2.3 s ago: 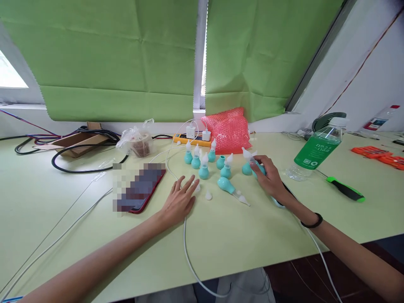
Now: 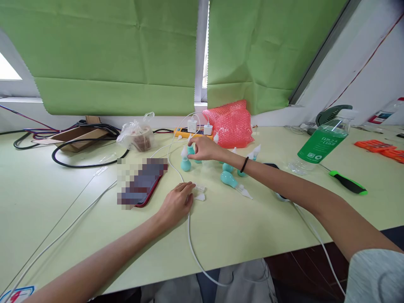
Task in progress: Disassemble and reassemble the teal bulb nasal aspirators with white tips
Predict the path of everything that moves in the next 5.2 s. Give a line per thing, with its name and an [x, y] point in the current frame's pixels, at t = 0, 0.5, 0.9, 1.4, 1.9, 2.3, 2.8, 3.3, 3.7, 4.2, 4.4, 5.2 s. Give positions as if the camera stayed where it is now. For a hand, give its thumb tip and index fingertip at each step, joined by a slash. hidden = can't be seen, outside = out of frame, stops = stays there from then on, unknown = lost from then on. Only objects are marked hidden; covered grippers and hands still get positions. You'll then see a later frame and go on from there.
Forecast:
left hand: [192, 195]/[197, 186] [192, 193]/[198, 185] [191, 191]/[196, 183] [192, 194]/[201, 188] [196, 195]/[199, 188] [200, 198]/[200, 190] [202, 201]/[202, 186] [201, 201]/[201, 186] [202, 200]/[201, 186] [202, 201]/[200, 186] [202, 200]/[201, 187] [202, 202]/[205, 192]
right hand: [189, 156]/[190, 148] [195, 147]/[193, 136] [204, 172]/[202, 165] [210, 189]/[201, 186] [204, 192]/[203, 192] [207, 191]/[206, 190] [206, 197]/[203, 197] [205, 199]/[201, 188] [205, 198]/[203, 192] [207, 193]/[199, 189] [206, 194]/[203, 191] [204, 194]/[201, 199]

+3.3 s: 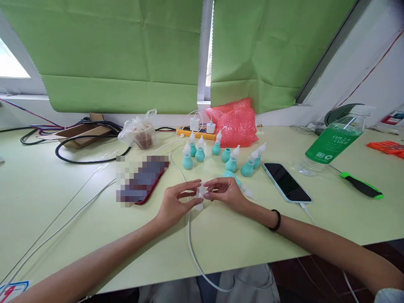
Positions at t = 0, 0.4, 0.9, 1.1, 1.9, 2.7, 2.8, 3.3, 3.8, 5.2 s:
teal aspirator bulb: [226, 155] [226, 155] [226, 155] [226, 155] [226, 155] [226, 155] [226, 155] [226, 155] [226, 155] [215, 154]
left hand: [202, 200]/[202, 185] [203, 199]/[202, 184] [203, 200]/[201, 185] [203, 199]/[202, 186] [203, 201]/[206, 190] [206, 203]/[205, 189] [207, 204]/[207, 190] [207, 205]/[206, 190] [209, 206]/[208, 191] [195, 198]/[201, 195]
right hand: [205, 198]/[202, 186] [206, 197]/[204, 190] [208, 192]/[200, 187] [207, 193]/[204, 190] [205, 192]/[201, 198] [206, 191]/[204, 202] [206, 193]/[205, 203] [207, 196]/[205, 205] [207, 196]/[206, 206] [220, 154]/[217, 152]

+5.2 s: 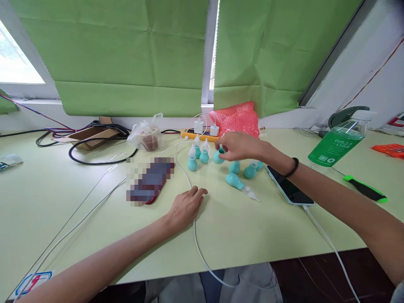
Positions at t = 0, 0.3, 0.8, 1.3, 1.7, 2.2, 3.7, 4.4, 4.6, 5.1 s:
teal aspirator bulb: [220, 157] [217, 188] [217, 192] [221, 195] [226, 198] [225, 197] [223, 206] [226, 195] [226, 198] [224, 201]
clear plastic aspirator collar: hidden hidden [204, 193] [200, 190] [205, 195] [204, 196] [211, 207] [215, 191] [215, 194] [213, 197]
left hand: [201, 198]/[206, 195] [203, 200]/[206, 196] [200, 195]/[205, 189] [203, 195]/[198, 173] [210, 199]/[211, 190] [210, 203]/[208, 192] [212, 212]/[217, 209] [202, 193]/[204, 190] [204, 191]/[203, 183] [206, 193]/[207, 189]
right hand: [224, 157]/[222, 155] [217, 192]/[215, 185] [215, 200]/[211, 189] [215, 200]/[213, 190] [218, 201]/[219, 195] [217, 199]/[217, 195] [217, 212]/[215, 210] [214, 199]/[217, 199] [215, 200]/[216, 198] [217, 201]/[216, 198]

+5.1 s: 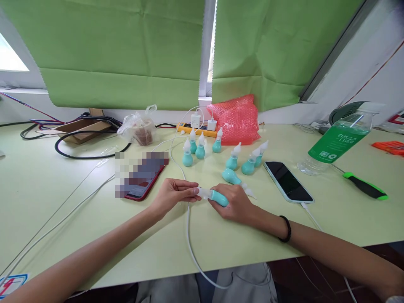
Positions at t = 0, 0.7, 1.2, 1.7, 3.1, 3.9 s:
teal aspirator bulb: [219, 199] [219, 200] [218, 201] [218, 203] [208, 158] [208, 160]
white aspirator tip: [201, 193] [201, 197] [199, 199] [198, 200] [211, 142] hidden
left hand: [199, 190]/[201, 186] [203, 198]/[204, 196] [204, 200]/[201, 198] [205, 205]/[204, 199] [186, 194]/[198, 191] [192, 189]/[185, 173]
right hand: [212, 199]/[211, 195] [210, 205]/[211, 203] [208, 207]/[211, 206] [209, 210]/[210, 208] [208, 152]/[210, 144] [190, 156]/[194, 151]

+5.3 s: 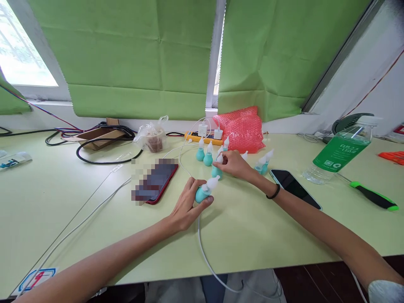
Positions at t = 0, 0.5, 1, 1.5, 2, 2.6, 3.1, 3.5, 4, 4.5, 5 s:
teal aspirator bulb: [203, 194] [205, 206] [201, 204] [205, 210] [199, 200] [201, 210] [203, 218] [201, 218] [200, 219] [202, 219] [204, 218]
white aspirator tip: [213, 182] [212, 191] [218, 196] [225, 188] [222, 188] [217, 187] stops
clear plastic aspirator collar: [208, 188] [209, 200] [208, 200] [213, 206] [209, 191] [206, 193] [212, 197] stops
left hand: [211, 196]/[209, 189] [211, 210]/[206, 211] [209, 206]/[209, 200] [217, 209]/[214, 205] [208, 196]/[210, 190] [214, 198]/[211, 199] [212, 195]/[212, 207] [212, 193]/[210, 207] stops
right hand: [214, 163]/[223, 165] [218, 161]/[222, 154] [218, 196]/[222, 212] [223, 182]/[226, 201] [216, 188]/[224, 194] [219, 189]/[220, 184] [218, 202]/[216, 202] stops

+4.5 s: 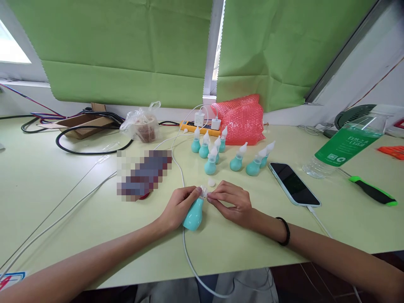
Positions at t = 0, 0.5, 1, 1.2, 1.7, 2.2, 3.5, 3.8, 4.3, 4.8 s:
teal aspirator bulb: [194, 215] [196, 215] [194, 213] [192, 211] [192, 205] [200, 210] [213, 224] [200, 196] [198, 186] [195, 182]
clear plastic aspirator collar: [205, 193] [205, 191] [203, 190] [201, 188] [201, 188] [215, 207] [228, 198] [226, 177] [224, 173] [222, 175]
left hand: [203, 188]/[196, 204] [204, 188]/[199, 203] [204, 186]/[202, 200] [201, 184]/[201, 196] [200, 184]/[199, 199] [217, 210]/[206, 213] [222, 228]/[218, 225] [209, 199]/[211, 189] [198, 188]/[203, 187] [195, 186]/[196, 175]
right hand: [211, 200]/[207, 199] [211, 197]/[209, 199] [213, 193]/[212, 193] [216, 186]/[215, 189] [223, 183]/[222, 184] [212, 208]/[220, 214] [217, 186]/[228, 201] [222, 172]/[237, 180] [220, 176]/[223, 173] [225, 169]/[229, 160]

